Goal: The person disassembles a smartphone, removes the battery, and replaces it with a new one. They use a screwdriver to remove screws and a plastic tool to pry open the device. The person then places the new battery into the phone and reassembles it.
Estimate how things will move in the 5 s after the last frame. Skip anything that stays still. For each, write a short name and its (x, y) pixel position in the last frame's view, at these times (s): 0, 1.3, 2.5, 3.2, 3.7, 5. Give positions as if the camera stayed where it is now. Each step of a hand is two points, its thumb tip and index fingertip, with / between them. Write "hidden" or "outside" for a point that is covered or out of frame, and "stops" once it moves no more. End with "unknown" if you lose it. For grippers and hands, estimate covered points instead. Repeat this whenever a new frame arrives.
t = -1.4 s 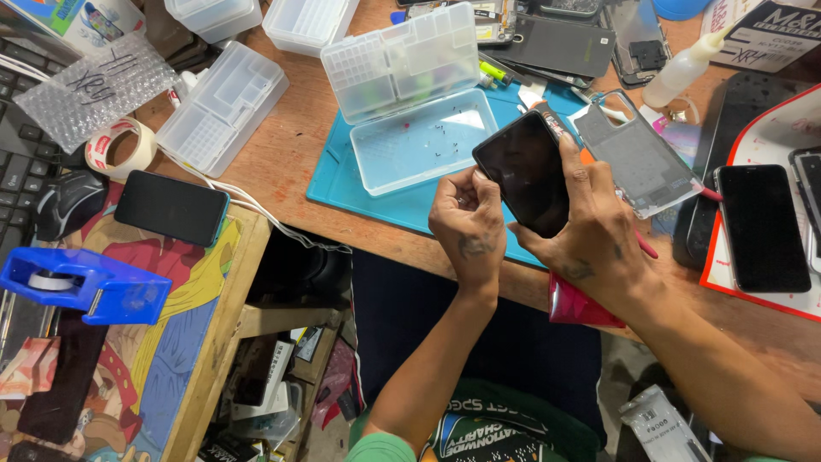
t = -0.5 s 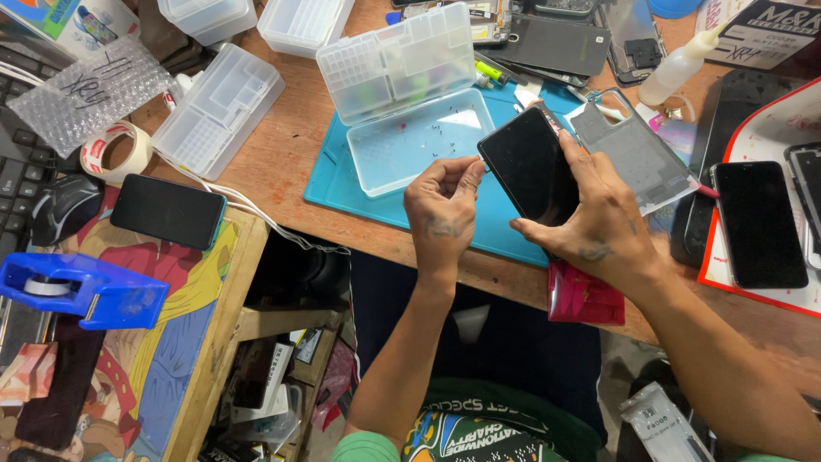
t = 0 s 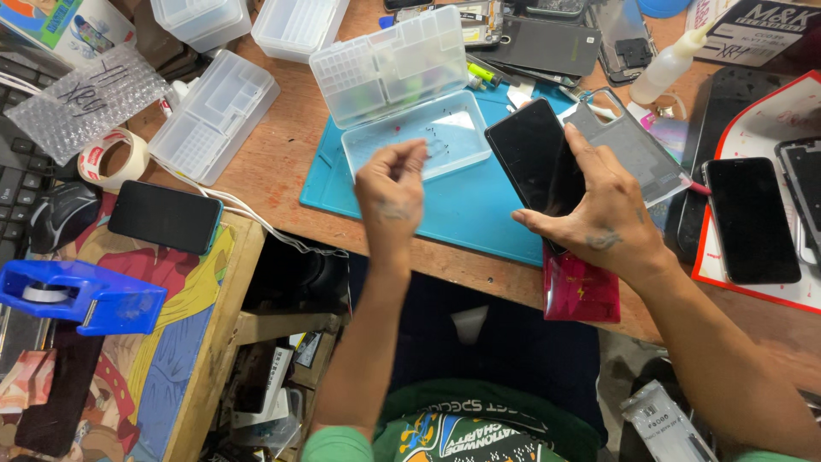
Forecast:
black smartphone with its back cover off: (540, 164) (511, 194) (503, 198) (500, 214) stops
left hand: (424, 146)/(423, 141) (475, 178)/(466, 131) (457, 171)/(457, 144) (439, 181)/(455, 173) (448, 202)/(445, 165) (436, 199)/(443, 181)
right hand: (517, 223)/(572, 126) (496, 242)/(517, 145) (485, 260)/(519, 147) (501, 275)/(501, 160) (495, 269)/(494, 159) (493, 273)/(500, 156)

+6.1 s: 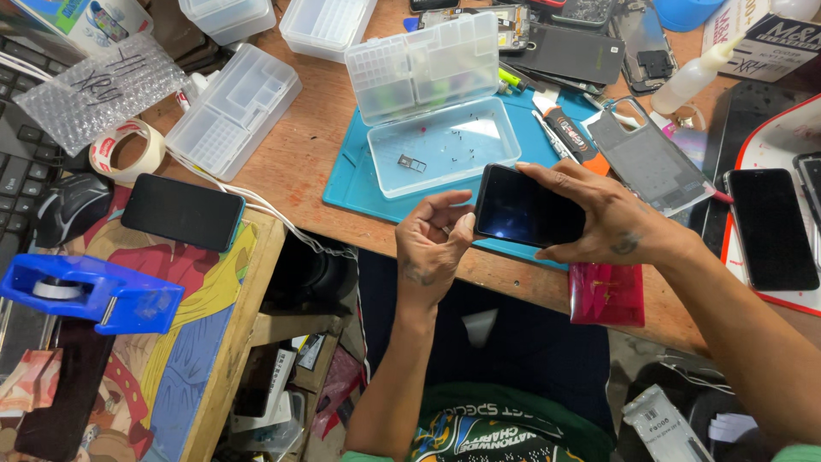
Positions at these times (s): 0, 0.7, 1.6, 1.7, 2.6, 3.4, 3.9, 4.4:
black smartphone with its back cover off: (536, 208) (534, 224) (547, 200) (549, 200) (569, 199) (567, 200) (563, 168) (561, 172)
left hand: (472, 215)/(469, 194) (468, 203)/(481, 198) (488, 223)/(495, 221) (491, 226)/(498, 223) (517, 228)/(527, 209) (521, 226)/(538, 203) (542, 209)/(548, 179) (550, 196)/(544, 172)
right hand: (540, 265)/(517, 164) (559, 261)/(495, 181) (587, 219)/(492, 190) (586, 217)/(494, 192) (590, 211)/(511, 190) (587, 204)/(507, 180) (575, 228)/(584, 149) (559, 239)/(573, 159)

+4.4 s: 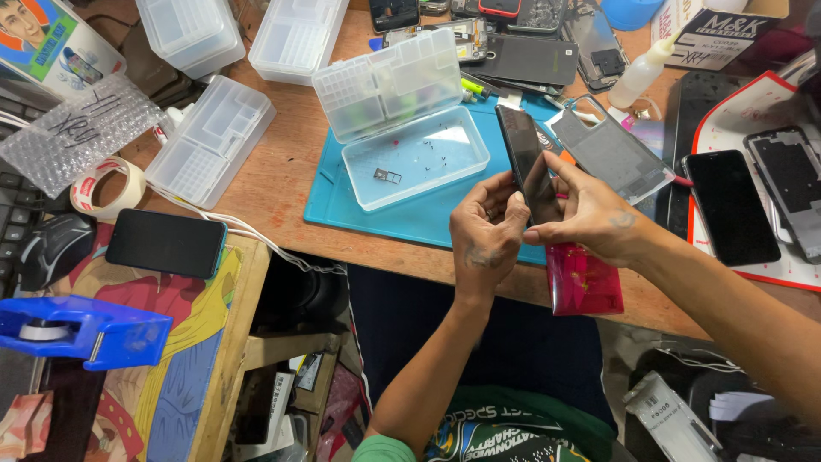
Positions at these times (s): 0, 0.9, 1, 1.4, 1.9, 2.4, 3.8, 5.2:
black smartphone with its back cover off: (530, 171) (529, 182) (528, 182) (523, 184) (521, 186) (518, 187) (520, 198) (531, 205)
left hand: (520, 194)/(514, 172) (498, 185)/(496, 168) (497, 183)/(496, 169) (483, 179)/(494, 187) (478, 180)/(488, 176) (475, 180)/(487, 191) (452, 180)/(462, 164) (469, 210)/(473, 193)
right hand: (535, 234)/(542, 158) (527, 260)/(549, 144) (526, 262)/(548, 142) (526, 266)/(545, 146) (525, 266)/(543, 145) (524, 269)/(543, 146) (543, 270)/(527, 150) (554, 248)/(500, 161)

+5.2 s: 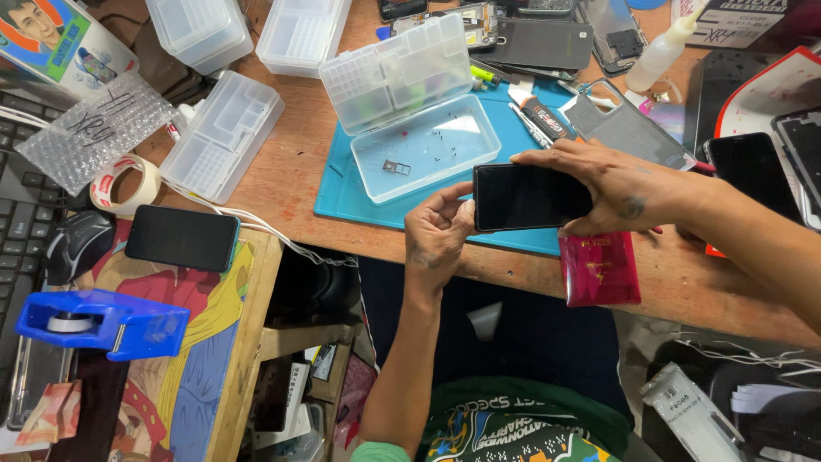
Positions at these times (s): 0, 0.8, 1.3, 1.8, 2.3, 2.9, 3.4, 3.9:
black smartphone with its back cover off: (536, 196) (532, 206) (531, 197) (537, 191) (538, 185) (547, 180) (532, 155) (536, 158)
left hand: (473, 203)/(477, 185) (469, 193)/(478, 178) (472, 203)/(481, 195) (484, 223)/(489, 211) (495, 220)/(498, 195) (510, 209)/(521, 186) (505, 193)/(511, 171) (507, 187)/(507, 173)
right hand: (561, 240)/(504, 153) (567, 237)/(499, 169) (579, 198)/(486, 179) (570, 189)/(477, 193) (570, 181)/(481, 185) (572, 172)/(494, 167) (539, 219)/(546, 125) (516, 222)/(539, 125)

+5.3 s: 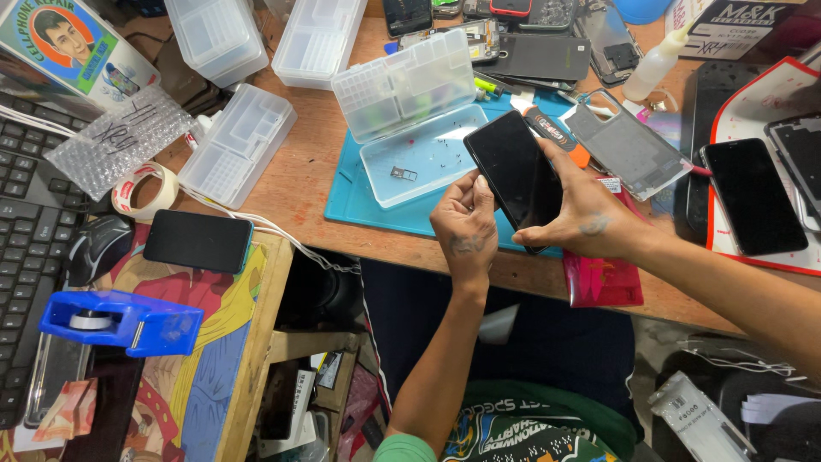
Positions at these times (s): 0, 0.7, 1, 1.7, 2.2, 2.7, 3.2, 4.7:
black smartphone with its back cover off: (520, 176) (517, 188) (515, 190) (527, 200) (540, 181) (540, 188) (520, 192) (482, 169)
left hand: (484, 175)/(486, 166) (467, 176)/(476, 152) (453, 170)/(486, 160) (470, 150)/(483, 128) (491, 152)/(482, 131) (463, 156)/(481, 136) (489, 182)/(471, 125) (440, 157)/(426, 161)
right hand: (515, 243)/(539, 133) (511, 241)/(528, 148) (508, 239)/(522, 150) (533, 213)/(509, 177) (572, 164)/(509, 179) (577, 166)/(551, 174) (541, 170)/(522, 181) (569, 186)/(557, 171)

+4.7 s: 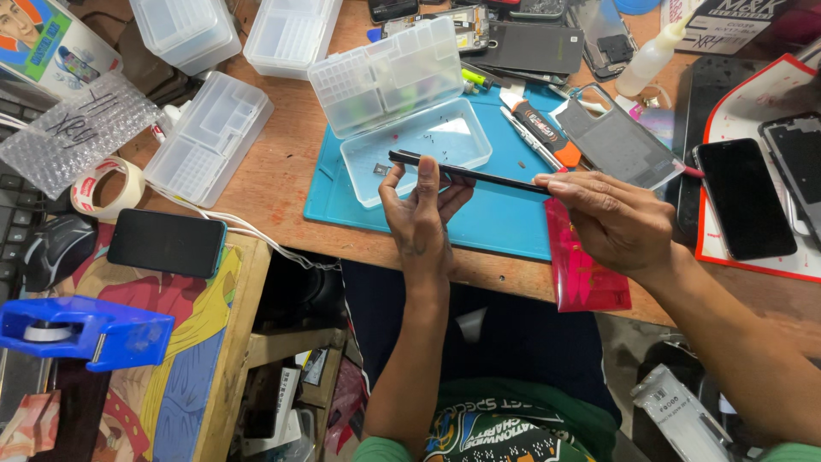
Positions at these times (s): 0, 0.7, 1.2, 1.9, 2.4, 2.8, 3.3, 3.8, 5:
black smartphone with its back cover off: (472, 173) (470, 172) (481, 177) (474, 176) (477, 180) (474, 184) (474, 188) (477, 191) (486, 198)
left hand: (427, 161)/(413, 160) (415, 160)/(424, 163) (434, 164)/(429, 166) (435, 166)/(409, 162) (462, 176)/(402, 164) (469, 182)/(403, 165) (471, 187)/(407, 167) (476, 194)/(408, 170) (468, 201)/(414, 165)
right hand: (563, 194)/(552, 179) (557, 199)/(560, 176) (561, 193)/(563, 178) (571, 189)/(555, 177) (531, 198)/(519, 180) (511, 202)/(499, 187) (522, 217)/(501, 190) (525, 218)/(508, 196) (553, 234)/(534, 204)

